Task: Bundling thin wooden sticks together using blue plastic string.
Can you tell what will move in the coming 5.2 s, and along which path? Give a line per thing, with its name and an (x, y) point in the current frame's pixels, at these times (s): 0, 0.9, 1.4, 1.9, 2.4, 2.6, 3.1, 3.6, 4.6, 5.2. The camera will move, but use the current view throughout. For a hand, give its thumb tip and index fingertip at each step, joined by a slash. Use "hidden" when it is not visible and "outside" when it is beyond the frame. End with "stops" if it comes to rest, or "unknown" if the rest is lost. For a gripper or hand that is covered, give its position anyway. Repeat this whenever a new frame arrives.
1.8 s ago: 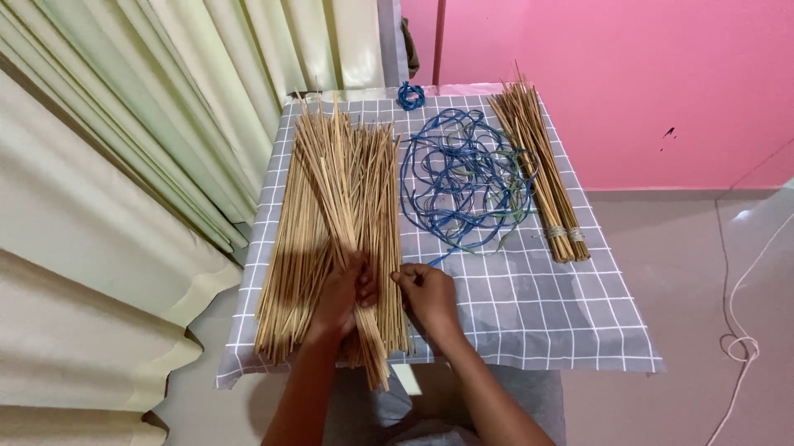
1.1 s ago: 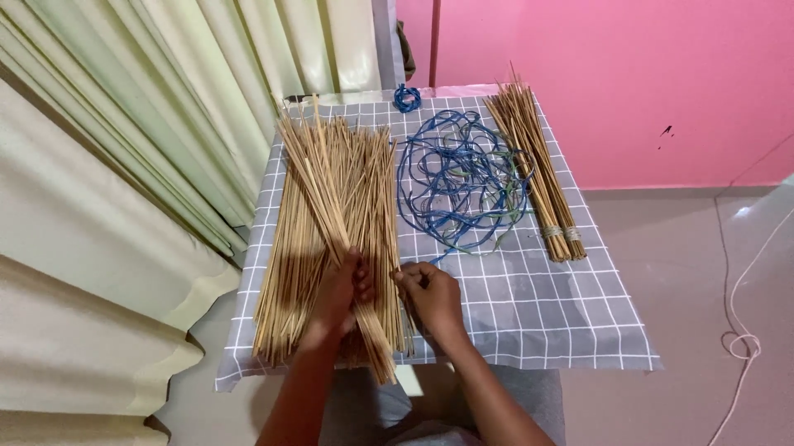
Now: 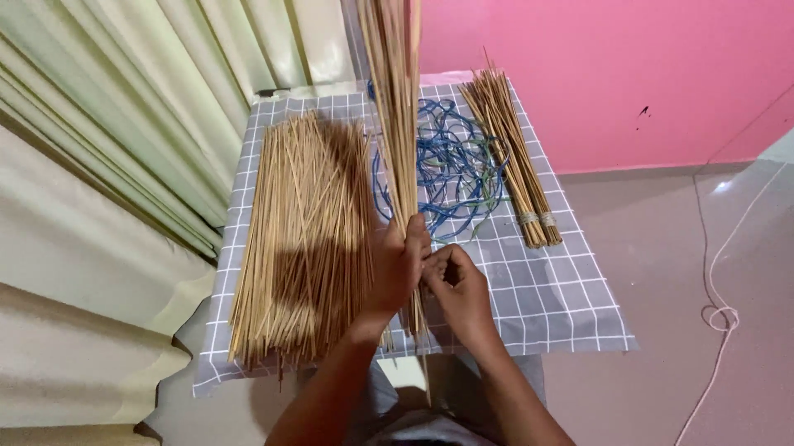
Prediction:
bundle of thin wooden sticks: (402, 173) (351, 153) (422, 166) (446, 143) (458, 137) (452, 134) (453, 134) (455, 135) (443, 137) (440, 138)
left hand: (419, 223)/(426, 243) (366, 176)/(387, 191) (445, 207)/(455, 230) (494, 180)/(486, 192) (485, 184)/(473, 200) (484, 189)/(473, 196) (485, 185)/(469, 196) (488, 199)/(473, 208) (470, 205)/(455, 240) (466, 204)/(456, 228)
right hand: (424, 273)/(430, 273) (437, 353)/(431, 354) (436, 309)/(430, 281) (428, 251)/(439, 276) (420, 268)/(423, 273) (420, 271)/(424, 256) (417, 268)/(418, 253) (415, 269)/(417, 256) (411, 275)/(410, 263) (406, 271)/(402, 261)

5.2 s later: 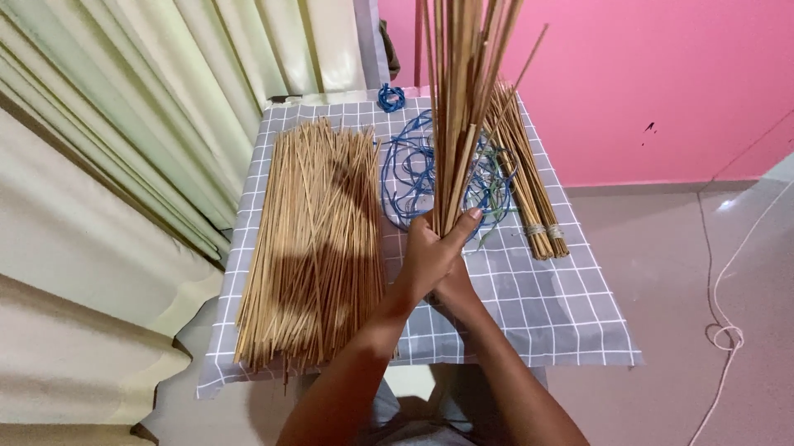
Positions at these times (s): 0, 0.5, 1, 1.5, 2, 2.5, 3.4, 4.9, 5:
bundle of thin wooden sticks: (454, 146) (437, 142) (427, 144) (271, 197) (264, 297) (279, 319) (261, 327) (272, 322) (273, 322)
length of blue plastic string: hidden hidden hidden hidden hidden hidden (439, 221) (560, 190) (552, 190)
left hand: (479, 213)/(467, 237) (464, 209)/(452, 241) (452, 208)/(445, 240) (356, 214)/(365, 252) (411, 325)/(403, 289) (418, 340)/(394, 327) (407, 326)/(371, 326) (425, 327)/(385, 317) (421, 324)/(391, 318)
right hand: (414, 277)/(410, 267) (415, 275)/(410, 267) (411, 280)/(409, 290) (427, 300)/(427, 297) (423, 321)/(428, 303) (429, 329)/(434, 315) (434, 226)/(438, 228) (567, 149)/(550, 135) (567, 144)/(557, 135)

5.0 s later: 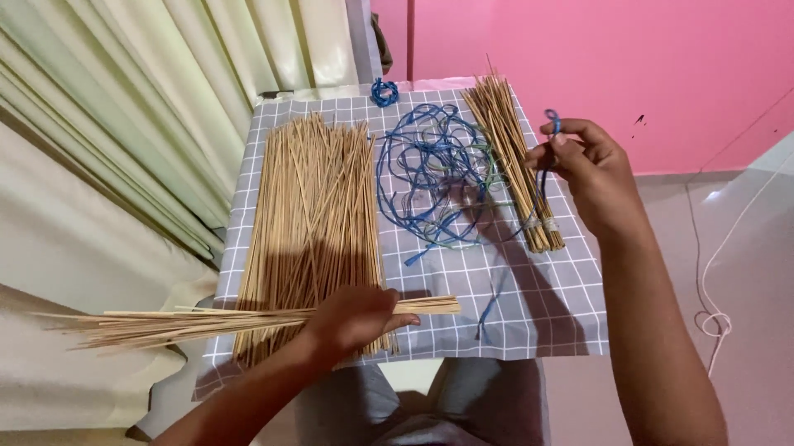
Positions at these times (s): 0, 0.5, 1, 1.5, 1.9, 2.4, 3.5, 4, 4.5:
bundle of thin wooden sticks: (267, 321) (263, 323) (266, 325) (299, 316) (304, 314) (299, 314) (263, 297) (295, 314) (300, 308)
length of blue plastic string: (543, 183) (503, 239) (474, 256) (459, 256) (448, 268) (438, 290) (451, 280) (442, 265) (452, 272)
left hand: (415, 319)/(386, 314) (409, 315)/(386, 313) (409, 316)/(382, 317) (434, 299)/(418, 286) (438, 293)/(439, 251) (429, 295)/(435, 275) (396, 278)/(392, 274) (434, 325)/(432, 308) (430, 310)/(421, 303)
right hand: (557, 138)/(547, 128) (526, 256)/(518, 245) (486, 301)/(470, 293) (457, 274)/(453, 267) (438, 296)/(442, 303) (431, 297)/(424, 295) (458, 295)/(444, 291) (436, 266)/(432, 266) (448, 306)/(433, 274)

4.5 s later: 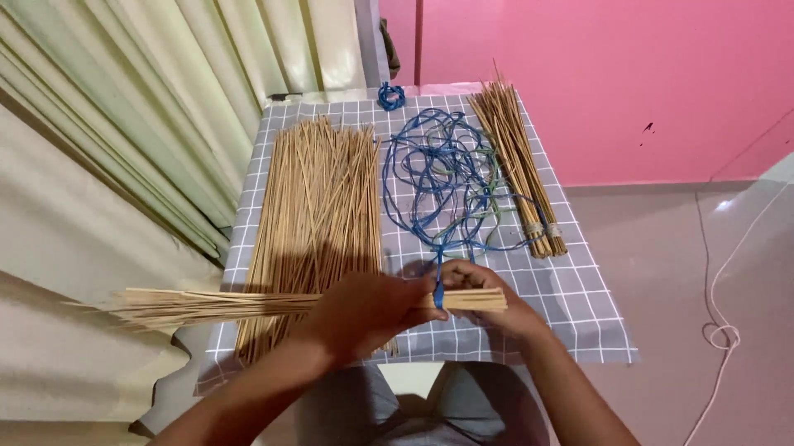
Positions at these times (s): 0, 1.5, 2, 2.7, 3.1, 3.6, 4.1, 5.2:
length of blue plastic string: (453, 270) (455, 315) (455, 321) (446, 334) (447, 335) (445, 335) (444, 328) (489, 296)
left hand: (430, 307)/(421, 300) (408, 304)/(424, 286) (410, 314)/(421, 298) (430, 316)/(419, 303) (434, 312)/(425, 310) (430, 299)/(420, 306) (421, 274)/(416, 252) (420, 278)/(407, 270)
right hand: (448, 304)/(434, 272) (445, 279)/(439, 280) (445, 278)/(446, 280) (438, 289)/(434, 285) (435, 286)/(436, 288) (455, 285)/(445, 270) (424, 320)/(415, 325) (476, 333)/(469, 324)

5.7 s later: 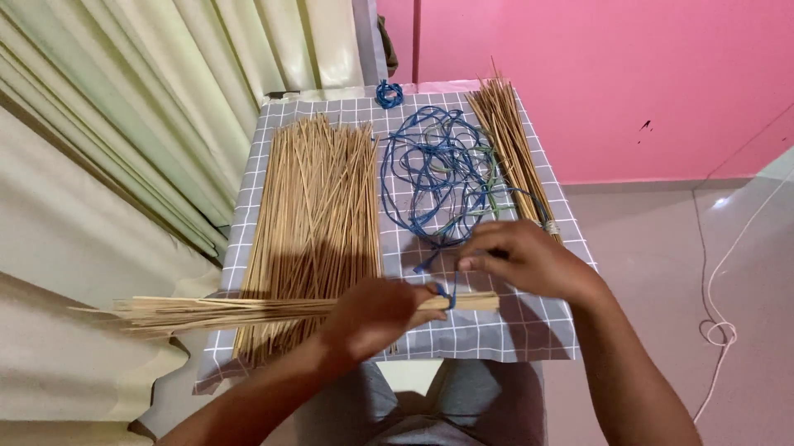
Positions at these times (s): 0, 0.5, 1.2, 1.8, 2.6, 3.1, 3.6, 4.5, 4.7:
bundle of thin wooden sticks: (301, 308) (306, 309) (274, 300) (295, 303) (297, 308) (256, 296) (288, 319) (289, 306) (259, 298)
length of blue plastic string: (465, 254) (464, 267) (498, 271) (484, 284) (503, 264) (517, 284) (495, 278) (506, 306) (470, 325)
left hand: (441, 313)/(426, 308) (442, 318)/(423, 296) (406, 287)/(411, 270) (429, 305)/(419, 293) (444, 328)/(433, 306) (405, 289)/(401, 281) (444, 323)/(452, 298) (427, 299)/(423, 286) (414, 286)/(399, 271)
right hand: (466, 269)/(465, 273) (449, 296)/(449, 292) (457, 305)/(450, 294) (446, 299)/(453, 314) (459, 294)/(456, 295) (459, 322)/(450, 312) (449, 317)/(445, 313) (451, 305)/(445, 311) (450, 333)/(440, 326)

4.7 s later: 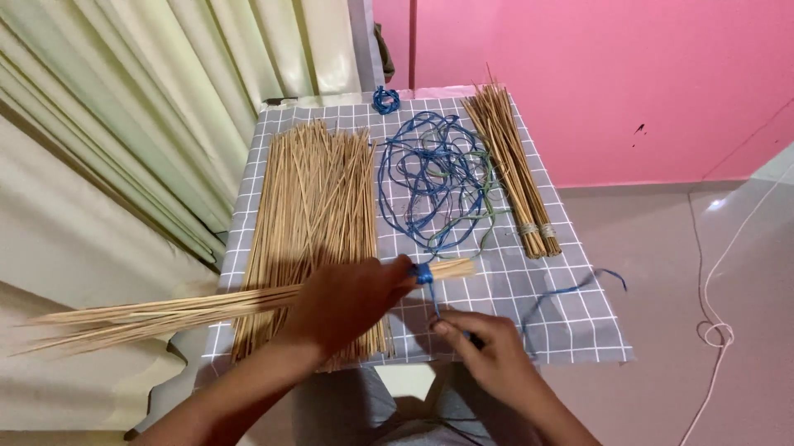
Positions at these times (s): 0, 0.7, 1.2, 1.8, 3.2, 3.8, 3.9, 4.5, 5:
bundle of thin wooden sticks: (254, 301) (274, 310) (256, 304) (241, 302) (268, 315) (291, 329) (293, 325) (260, 326) (294, 328)
length of blue plastic string: (465, 325) (459, 311) (447, 310) (424, 309) (427, 301) (452, 337) (440, 316) (436, 321) (444, 323)
left hand: (409, 287)/(394, 272) (418, 300)/(407, 280) (418, 317)/(403, 312) (397, 296)/(388, 279) (403, 308)/(401, 295) (429, 347)/(414, 332) (421, 331)/(414, 309) (402, 317)/(397, 319) (428, 337)/(408, 324)
right hand: (445, 332)/(435, 326) (444, 296)/(436, 310) (459, 304)/(453, 301) (434, 348)/(426, 339) (429, 333)/(417, 343) (451, 311)/(446, 311) (445, 317)/(437, 328) (476, 308)/(467, 302) (444, 332)/(436, 330)

